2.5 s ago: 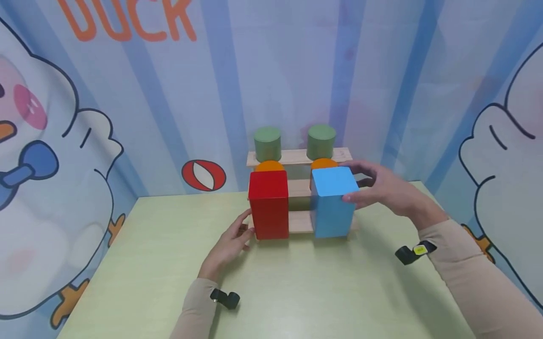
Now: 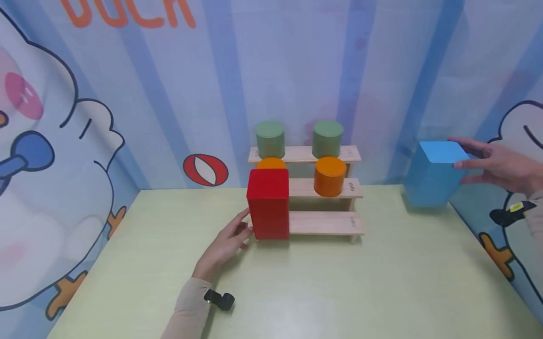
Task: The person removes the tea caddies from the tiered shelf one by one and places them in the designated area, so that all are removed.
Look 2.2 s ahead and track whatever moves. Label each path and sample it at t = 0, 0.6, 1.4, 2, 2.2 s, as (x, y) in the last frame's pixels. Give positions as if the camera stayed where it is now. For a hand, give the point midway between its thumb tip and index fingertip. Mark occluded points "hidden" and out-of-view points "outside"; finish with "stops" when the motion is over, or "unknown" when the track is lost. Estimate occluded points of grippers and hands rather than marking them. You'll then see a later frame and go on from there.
right hand: (434, 151) (428, 159) (437, 154) (443, 120) (439, 107)

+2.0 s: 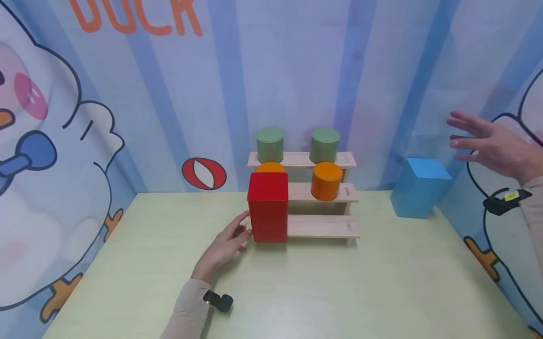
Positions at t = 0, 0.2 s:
right hand: (433, 129) (428, 116)

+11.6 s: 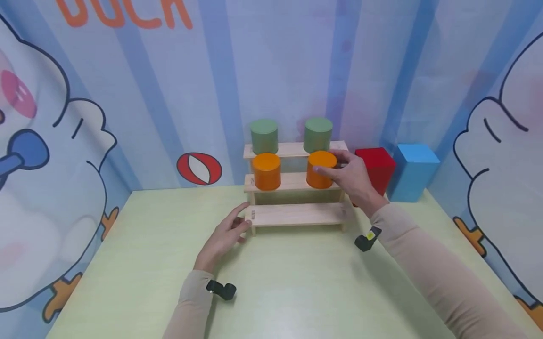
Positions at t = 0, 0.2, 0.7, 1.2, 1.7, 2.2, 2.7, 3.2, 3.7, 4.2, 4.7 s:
orange cylindrical tea caddy: (321, 169) (321, 171) (321, 172) (321, 171) (323, 171) (372, 151) (433, 137) (456, 143) (453, 162) (440, 180) (430, 197)
right hand: (317, 160) (317, 161) (316, 161) (316, 163) (319, 162) (364, 142) (424, 126) (448, 131) (444, 148) (432, 169) (422, 186)

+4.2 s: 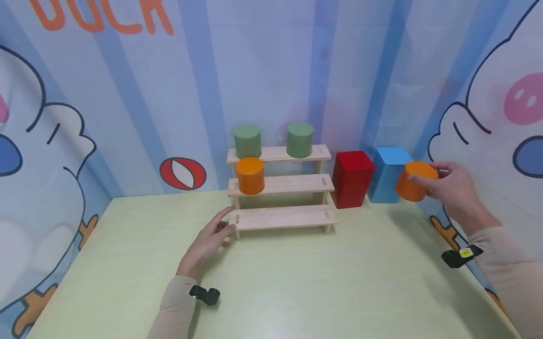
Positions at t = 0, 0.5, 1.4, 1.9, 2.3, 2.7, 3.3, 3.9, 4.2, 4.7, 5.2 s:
orange cylindrical tea caddy: (416, 181) (407, 197) (399, 211) stops
right hand: (409, 170) (400, 186) (394, 201) (394, 201) (394, 202) (394, 202) (394, 202) (395, 202) (395, 204) (398, 174) (389, 126)

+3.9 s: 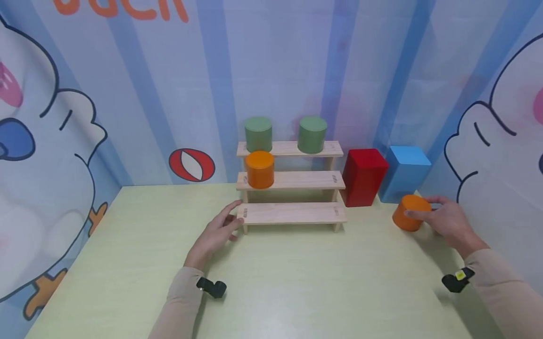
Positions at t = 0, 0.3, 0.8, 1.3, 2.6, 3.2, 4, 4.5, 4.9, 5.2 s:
right hand: (406, 203) (406, 205) (412, 174) (406, 125) (275, 144) (260, 160) stops

